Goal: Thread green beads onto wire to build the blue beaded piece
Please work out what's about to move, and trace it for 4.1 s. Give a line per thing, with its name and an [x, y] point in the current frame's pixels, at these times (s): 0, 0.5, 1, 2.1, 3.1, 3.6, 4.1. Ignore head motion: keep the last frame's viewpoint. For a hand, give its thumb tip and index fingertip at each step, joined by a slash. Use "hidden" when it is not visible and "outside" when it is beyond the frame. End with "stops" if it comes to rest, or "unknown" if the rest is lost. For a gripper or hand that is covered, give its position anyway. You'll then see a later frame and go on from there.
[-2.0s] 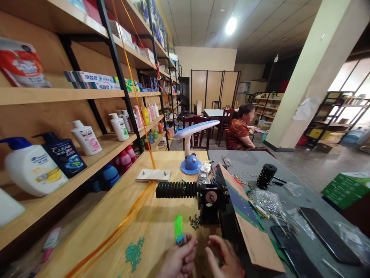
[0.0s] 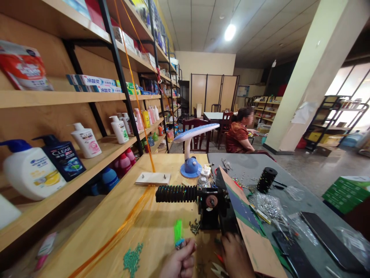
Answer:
blue beaded piece on wire: [180, 244] [180, 241] [181, 242] [183, 234] stops
dark green lighter: hidden hidden [204, 250] [201, 243] stops
left hand: [196, 239]/[191, 246] [196, 234]/[195, 245] [197, 236]/[196, 246] [198, 231]/[193, 236] stops

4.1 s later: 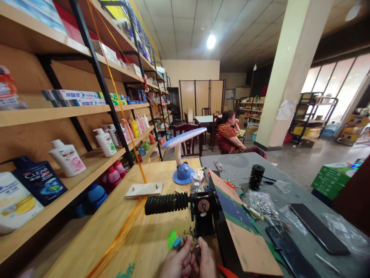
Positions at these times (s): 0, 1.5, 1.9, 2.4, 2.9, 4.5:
dark green lighter: [197, 249] [200, 248] [200, 248] [200, 248] [200, 248] [205, 246]
right hand: [191, 244]/[194, 240] [199, 238]/[193, 243] [201, 235]/[195, 243] [195, 241]/[197, 240] [200, 238]/[195, 242] [208, 233]/[201, 257]

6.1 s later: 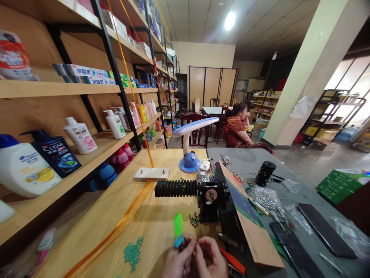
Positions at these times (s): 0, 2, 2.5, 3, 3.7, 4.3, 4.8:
blue beaded piece on wire: [179, 242] [192, 221] [196, 219] stops
dark green lighter: [228, 240] [215, 232] [214, 229] stops
left hand: [194, 239]/[194, 244] [206, 218]/[203, 223] [210, 217]/[207, 221] stops
right hand: [197, 245]/[196, 245] [217, 221]/[207, 236] [210, 222]/[207, 224] [209, 219]/[208, 225] [214, 219]/[206, 225] stops

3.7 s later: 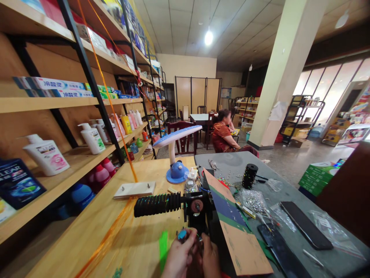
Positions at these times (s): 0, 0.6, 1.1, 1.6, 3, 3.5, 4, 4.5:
blue beaded piece on wire: [182, 235] [182, 235] [182, 235] [182, 235] [182, 235] [180, 240] [177, 245] [175, 249]

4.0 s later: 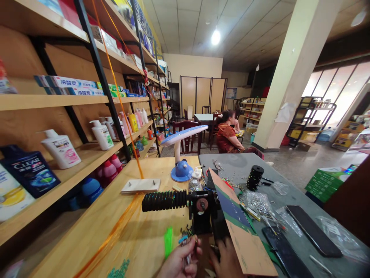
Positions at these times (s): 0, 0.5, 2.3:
blue beaded piece on wire: [182, 241] [180, 245] [159, 265]
right hand: [211, 244]/[216, 245] [211, 248]/[211, 243] [207, 257]/[202, 263]

